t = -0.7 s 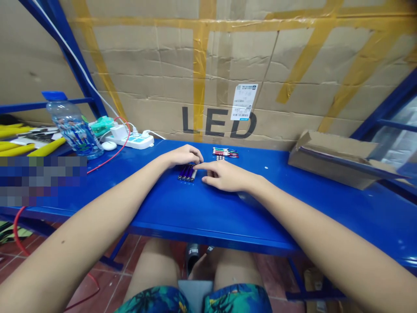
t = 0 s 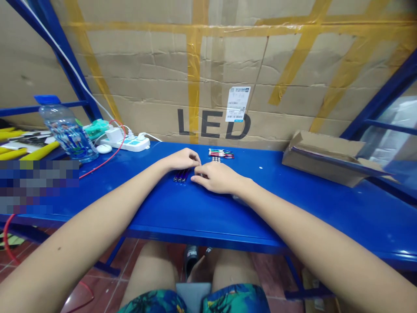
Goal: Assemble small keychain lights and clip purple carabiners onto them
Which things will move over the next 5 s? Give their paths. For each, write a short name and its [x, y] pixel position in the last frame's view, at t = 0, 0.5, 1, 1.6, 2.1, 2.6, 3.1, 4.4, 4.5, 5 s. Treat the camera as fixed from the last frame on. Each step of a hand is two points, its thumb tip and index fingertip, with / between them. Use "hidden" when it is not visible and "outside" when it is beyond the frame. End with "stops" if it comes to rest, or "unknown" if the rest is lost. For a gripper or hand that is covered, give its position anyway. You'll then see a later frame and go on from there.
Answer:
silver keychain light: [220, 163] [240, 155] [235, 160] [236, 160] [225, 165] [225, 166] [224, 167] stops
button cell batteries: [219, 163] [219, 163] [217, 165] [214, 168] [211, 172] [211, 175] [220, 165] [215, 172] [219, 164] hidden
left hand: [198, 165]/[201, 167] [213, 171]/[212, 167] [221, 173]/[225, 167] [214, 171]/[218, 172] [210, 168]/[215, 170] [207, 173]/[209, 174] [223, 163]/[225, 164] [212, 172]/[213, 173] [216, 166]/[217, 167] [221, 167]/[222, 170]
right hand: [192, 179]/[199, 182] [240, 158]/[238, 151] [235, 161]/[230, 156] [236, 161]/[233, 156] [228, 167]/[222, 165] [228, 169]/[222, 168] [224, 170]/[219, 172] [226, 171]/[221, 172] stops

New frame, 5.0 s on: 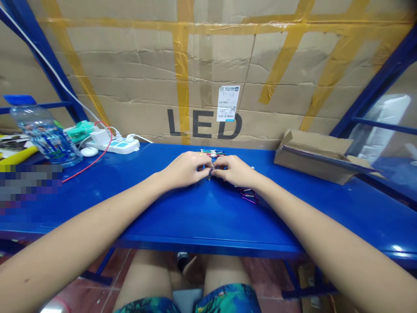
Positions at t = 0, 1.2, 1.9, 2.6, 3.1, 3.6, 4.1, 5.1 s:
silver keychain light: [212, 169] [205, 156] [208, 154] [205, 157] [206, 161] [204, 164] [210, 164] [209, 168]
small metal end cap: [209, 178] [209, 178] [209, 178] [212, 177] [213, 159] [213, 163] [213, 164] [216, 168]
left hand: [210, 168]/[211, 171] [202, 152]/[201, 151] [208, 157]/[207, 157] [208, 160]/[209, 160] [211, 163]/[210, 162] [210, 165]/[207, 168] [210, 161]/[209, 170] [211, 170]/[208, 172]
right hand: [213, 171]/[213, 176] [208, 160]/[207, 163] [216, 154]/[206, 154] [218, 175]/[213, 178] [214, 160]/[213, 161] [216, 164]/[215, 173] [217, 165]/[216, 173] [218, 168]/[225, 177]

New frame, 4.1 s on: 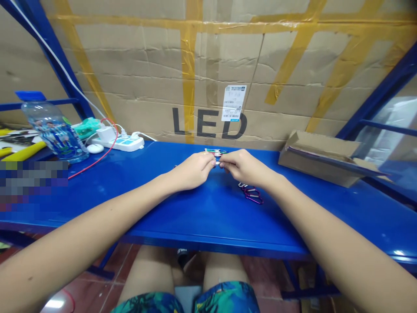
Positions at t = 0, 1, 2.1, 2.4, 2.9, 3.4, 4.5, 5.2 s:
silver carabiner: [242, 184] [242, 184] [242, 184] [242, 184] [242, 184] [242, 184] [228, 185] [221, 162]
left hand: [216, 160]/[214, 169] [217, 169]/[213, 171] [217, 168]/[215, 169] [216, 164]/[213, 171] [218, 168]/[214, 174] [218, 164]/[216, 169] [215, 158]/[212, 163] [216, 161]/[206, 165]
right hand: [223, 164]/[222, 172] [224, 168]/[231, 176] [221, 169]/[229, 177] [223, 168]/[229, 176] [222, 169]/[231, 176] [225, 166]/[236, 174] [222, 185]/[228, 182] [214, 165]/[221, 169]

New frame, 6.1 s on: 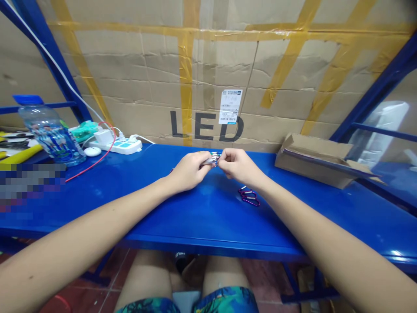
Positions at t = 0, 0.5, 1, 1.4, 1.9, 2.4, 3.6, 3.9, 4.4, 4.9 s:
silver keychain light: [211, 161] [211, 161] [207, 160] [209, 155] [209, 157] [211, 160] [218, 160] stops
left hand: [213, 164]/[204, 169] [216, 163]/[211, 165] [212, 162]/[205, 166] [205, 155]/[204, 156] [205, 156]/[204, 160] [211, 158]/[210, 164] [186, 129]/[208, 143] stops
right hand: [218, 165]/[222, 165] [221, 160]/[226, 164] [222, 156]/[223, 161] [227, 153]/[227, 158] [228, 158]/[218, 160] [213, 163]/[213, 170] [221, 163]/[218, 165] stops

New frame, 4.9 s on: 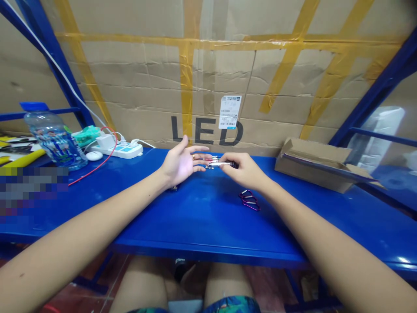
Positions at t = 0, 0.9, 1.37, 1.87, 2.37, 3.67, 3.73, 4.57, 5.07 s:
silver keychain light: [220, 163] [222, 161] [222, 161] [224, 156] [212, 150] [209, 155] stops
left hand: [188, 134]/[210, 149] [187, 135]/[209, 149] [188, 134]/[209, 149] [204, 148]/[207, 154] [199, 150]/[196, 159] unknown
right hand: [223, 167]/[220, 169] [222, 163]/[222, 167] [221, 163]/[223, 168] [226, 156]/[230, 164] [213, 152]/[214, 154] [233, 156]/[229, 160] [234, 156]/[229, 160] [236, 159]/[229, 162] [200, 181]/[189, 177]

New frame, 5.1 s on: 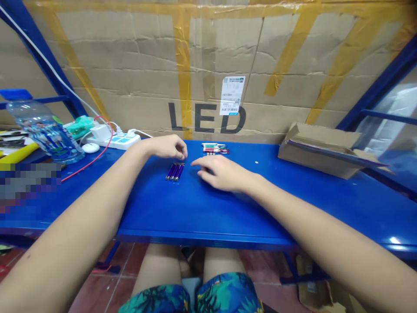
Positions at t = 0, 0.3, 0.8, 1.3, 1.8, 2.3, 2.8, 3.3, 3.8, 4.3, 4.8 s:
purple keychain light: [179, 172] [179, 172] [208, 162] [235, 153] [232, 155] [228, 163] [221, 163] stops
small metal end cap: [182, 164] [187, 165] [193, 165] [201, 169] stops
button cell batteries: [207, 155] [207, 155] [207, 155] [207, 155] [207, 156] [204, 160] stops
left hand: [182, 157]/[185, 158] [181, 162]/[182, 164] [190, 164]/[190, 166] [203, 155]/[211, 156] [199, 157]/[208, 162] [199, 158]/[206, 157] [198, 161]/[197, 162] [198, 163]/[198, 165] [219, 157]/[221, 159] [220, 162]/[223, 166] [202, 157]/[206, 158]
right hand: [201, 170]/[190, 166] [178, 179]/[174, 169] [202, 181]/[200, 183] [239, 159]/[233, 153] [235, 162]/[228, 156] [231, 165]/[222, 157] [224, 166]/[217, 164] [222, 168]/[216, 168] stops

